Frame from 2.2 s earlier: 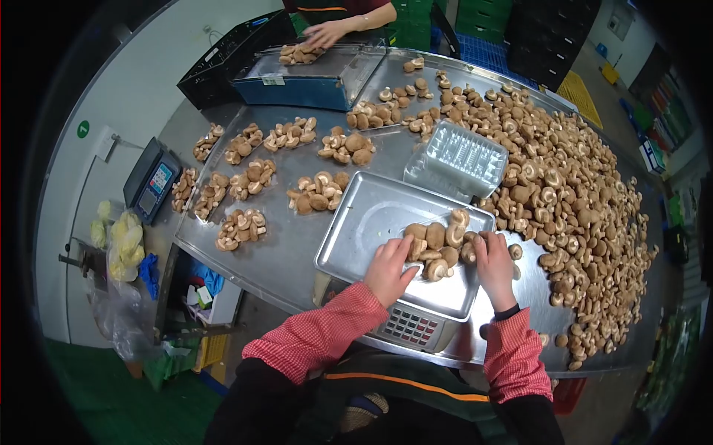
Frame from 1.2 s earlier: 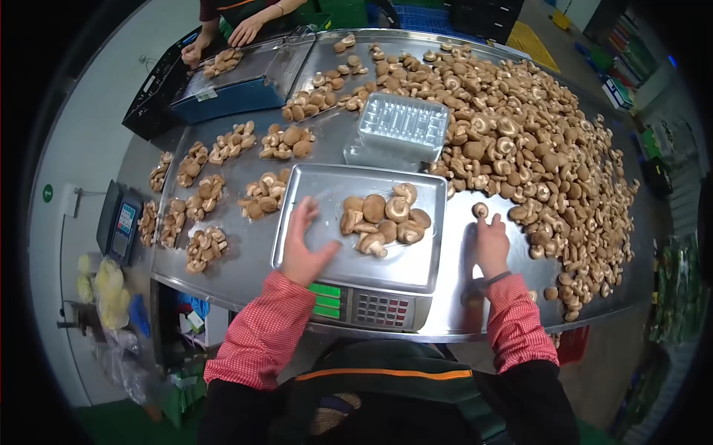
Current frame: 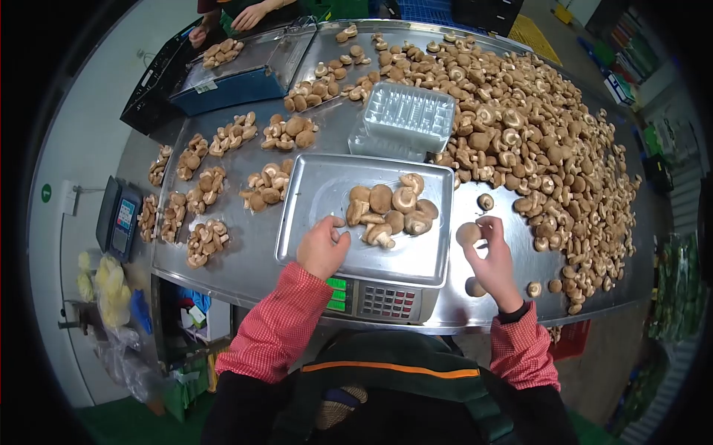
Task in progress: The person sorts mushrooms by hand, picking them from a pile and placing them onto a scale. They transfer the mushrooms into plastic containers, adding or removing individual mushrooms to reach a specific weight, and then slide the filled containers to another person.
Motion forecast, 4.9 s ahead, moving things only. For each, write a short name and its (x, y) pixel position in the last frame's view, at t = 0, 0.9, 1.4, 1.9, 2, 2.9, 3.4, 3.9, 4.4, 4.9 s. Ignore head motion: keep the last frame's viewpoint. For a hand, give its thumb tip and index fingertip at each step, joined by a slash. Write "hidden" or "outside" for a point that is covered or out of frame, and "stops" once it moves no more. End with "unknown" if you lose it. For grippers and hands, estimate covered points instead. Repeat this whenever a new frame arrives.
clear plastic tray of mushrooms: (390, 210) (390, 210) (390, 207) (384, 203) (385, 203) (381, 203) (282, 135) (245, 67) (235, 53) (235, 53)
brown mushroom: (468, 234) (379, 243) (379, 231) (367, 231) (367, 229) hidden hidden hidden hidden hidden
left hand: (346, 236)/(339, 226) (349, 227)/(343, 210) (355, 237)/(342, 229) (351, 234)/(337, 225) (351, 234)/(338, 225) (341, 229)/(333, 212) (259, 176)/(254, 160) (245, 88)/(241, 93) (290, 122)/(295, 118) (398, 114)/(403, 109)
right hand: (465, 243)/(477, 225) (380, 253)/(404, 240) (391, 253)/(380, 236) (387, 248)/(375, 225) (384, 248)/(372, 228) (436, 199)/(432, 187) (421, 136)/(425, 127) (420, 142)/(424, 136) (481, 113)/(492, 106) (478, 139)/(485, 138)

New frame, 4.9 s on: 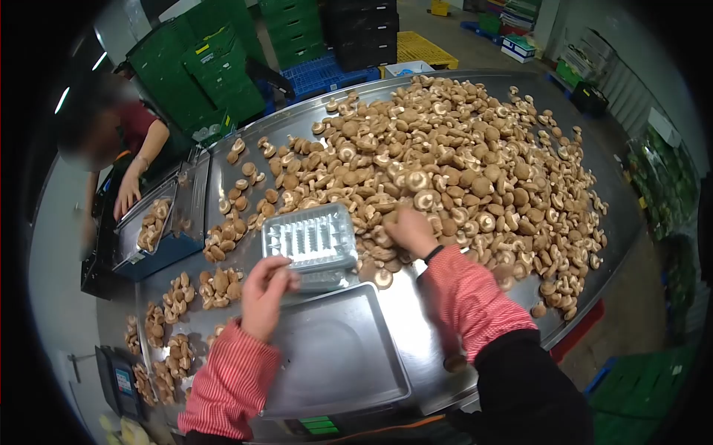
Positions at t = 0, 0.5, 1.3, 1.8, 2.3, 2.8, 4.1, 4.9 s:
clear plastic mushroom tray: hidden hidden hidden hidden (306, 241) (306, 241) (297, 246) (443, 328)
handful of mushrooms: (391, 218) (467, 268) (570, 342) hidden hidden hidden hidden hidden
brown mushroom: hidden hidden hidden hidden hidden (205, 343) (219, 394) (559, 405)
left hand: (283, 272)/(288, 261) (418, 182)/(418, 172) (573, 329)/(572, 314) (538, 359)/(541, 348) (357, 386)/(360, 370) (210, 338)/(211, 332) (212, 394)/(212, 386) (569, 396)/(566, 385)
right hand: (390, 223)/(399, 215) (393, 221)/(392, 215) (575, 332)/(562, 325) (605, 289)/(608, 282) (391, 268)/(388, 237) (421, 278)/(425, 263) (327, 263)/(330, 260) (471, 368)/(462, 367)

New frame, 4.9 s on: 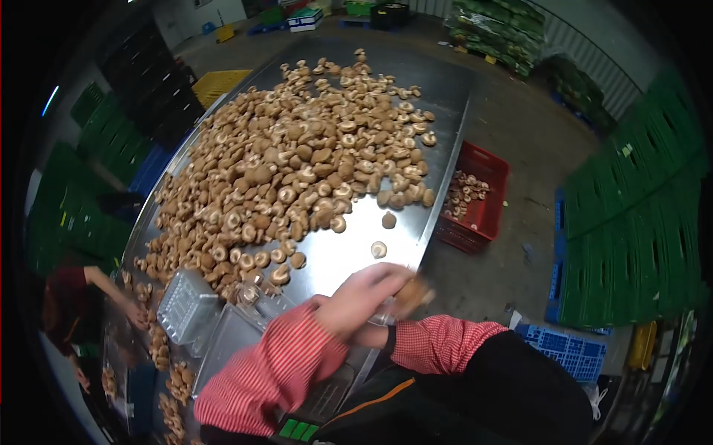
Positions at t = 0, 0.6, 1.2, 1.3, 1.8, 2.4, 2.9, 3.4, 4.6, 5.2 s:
clear plastic mushroom tray: (263, 300) (305, 276) (413, 243) (378, 237) (314, 223) (303, 286) (232, 360) (232, 369) stops
brown mushroom: (412, 294) (335, 312) hidden hidden hidden hidden hidden hidden hidden hidden
left hand: (404, 281)/(409, 270) (288, 289)/(279, 274) (284, 294)/(264, 259) (286, 284)/(269, 247) (329, 243)/(290, 220) (276, 269)/(263, 263) (218, 350)/(209, 339) (213, 402)/(206, 392) (246, 398)/(242, 404) (248, 401)/(223, 394)
right hand: (311, 314)/(308, 318) (344, 314)/(346, 303) (429, 227)/(429, 219) (404, 221)/(404, 213) (326, 201)/(324, 202) (316, 248)/(306, 253) (256, 301)/(257, 292) (247, 326)/(243, 302) (214, 331)/(210, 319) (219, 330)/(213, 319)

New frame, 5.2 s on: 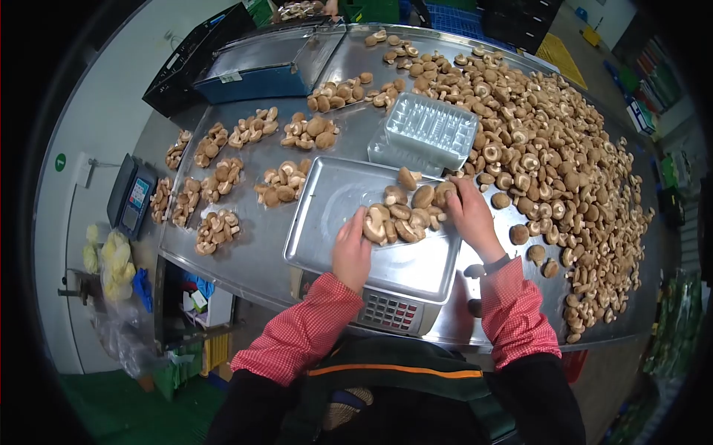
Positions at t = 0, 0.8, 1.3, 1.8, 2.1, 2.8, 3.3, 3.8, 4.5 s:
clear plastic mushroom tray: (408, 212) (402, 218) (410, 215) (394, 219) (355, 181) (289, 91) (276, 72) (281, 51) (281, 51)
brown mushroom with pale stem: (409, 178) (398, 161) hidden hidden hidden hidden hidden hidden hidden
left hand: (363, 241)/(360, 209) (365, 244)/(357, 200) (365, 244)/(359, 233) (352, 237)/(350, 220) (316, 208)/(313, 189) (267, 117)/(268, 106) (254, 101)/(254, 92) (269, 80)/(263, 82) (285, 143)/(288, 138)
right hand: (451, 194)/(454, 179) (392, 166)/(399, 156) (465, 191)/(472, 176) (446, 203)/(453, 191) (434, 142)/(439, 137) (431, 154)/(433, 152) (429, 150)/(431, 148) (428, 147)/(429, 145) (341, 142)/(346, 144)

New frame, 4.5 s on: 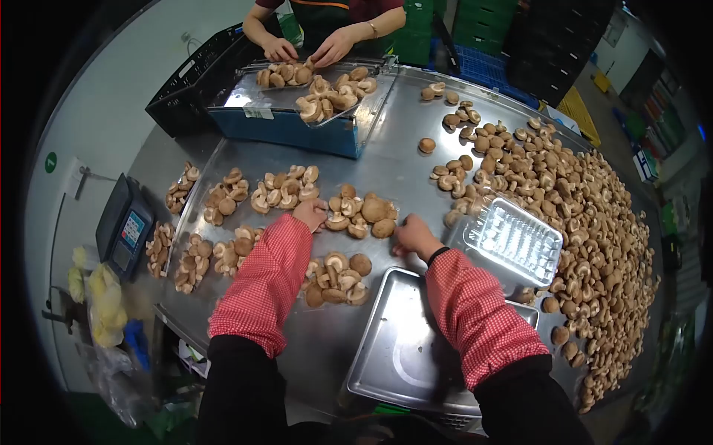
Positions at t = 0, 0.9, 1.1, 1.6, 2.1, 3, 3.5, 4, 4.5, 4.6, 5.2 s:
clear plastic tray of mushrooms: (360, 212) (450, 342) (447, 333) stops
large brown mushroom: (374, 209) (474, 343) (484, 354) (508, 390) (506, 395) (547, 378) hidden hidden hidden hidden hidden
brown mushroom with pale underside: hidden (427, 364) (435, 371) (428, 396) (432, 362) stops
small brown mushroom: hidden hidden hidden hidden (523, 375) (523, 375) (523, 375) (523, 375) (517, 352) (522, 357) (523, 379)
left hand: (325, 215)/(327, 208) (410, 363)/(407, 346) (415, 378)/(415, 360) (423, 405)/(425, 389) (416, 374)/(422, 356) (468, 380)/(494, 342) (441, 366)/(445, 339) (442, 360)/(442, 355) (438, 347)/(437, 341) (432, 344)/(431, 338) (408, 348)/(407, 341)
right hand: (397, 228)/(400, 229) (509, 361)/(513, 349) (499, 369)/(516, 350) (506, 410)/(510, 378) (508, 406)/(512, 384) (540, 383)/(551, 376) (480, 377)/(489, 350) (483, 366)/(506, 339) (527, 372)/(532, 366) (531, 375)/(536, 370) (497, 390)/(508, 372)

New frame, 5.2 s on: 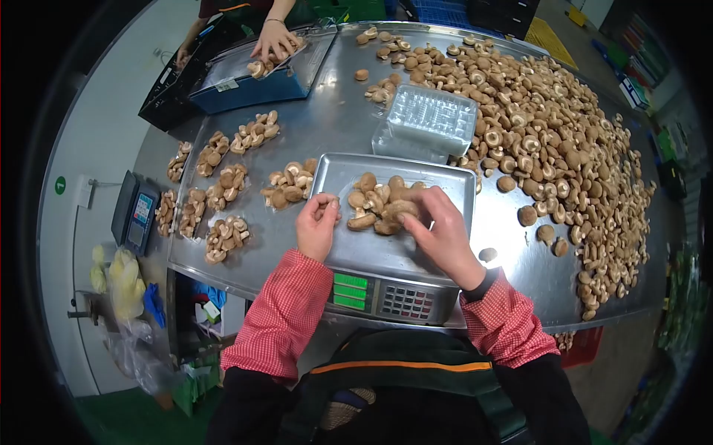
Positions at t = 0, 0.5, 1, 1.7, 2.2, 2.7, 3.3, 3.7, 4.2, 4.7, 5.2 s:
clear plastic tray of mushrooms: (387, 204) (387, 204) (390, 204) (378, 206) (372, 209) (377, 206) (376, 202) (373, 200) (369, 201) (375, 199) (373, 206)
brown mushroom with pale underside: (361, 221) (361, 221) (361, 221) (346, 218) hidden hidden hidden hidden hidden hidden hidden
broad brown mushroom: (403, 212) (430, 203) (406, 196) (390, 196) hidden hidden hidden hidden hidden hidden hidden
left hand: (335, 203)/(335, 199) (330, 224)/(327, 214) (346, 226)/(346, 217) (336, 222)/(333, 209) (339, 227)/(335, 207) (340, 226)/(336, 207) (336, 225)/(331, 202) (350, 213)/(350, 196) (352, 210)/(350, 197) stops
right hand: (407, 217)/(413, 197) (435, 205)/(435, 194) (403, 213)/(392, 192) (442, 155)/(445, 146) (352, 203)/(356, 197) (358, 207)/(357, 203) (360, 202)/(361, 195) (357, 199)/(358, 194) (358, 195)/(362, 191) (363, 205)/(367, 199) (354, 188)/(359, 187)

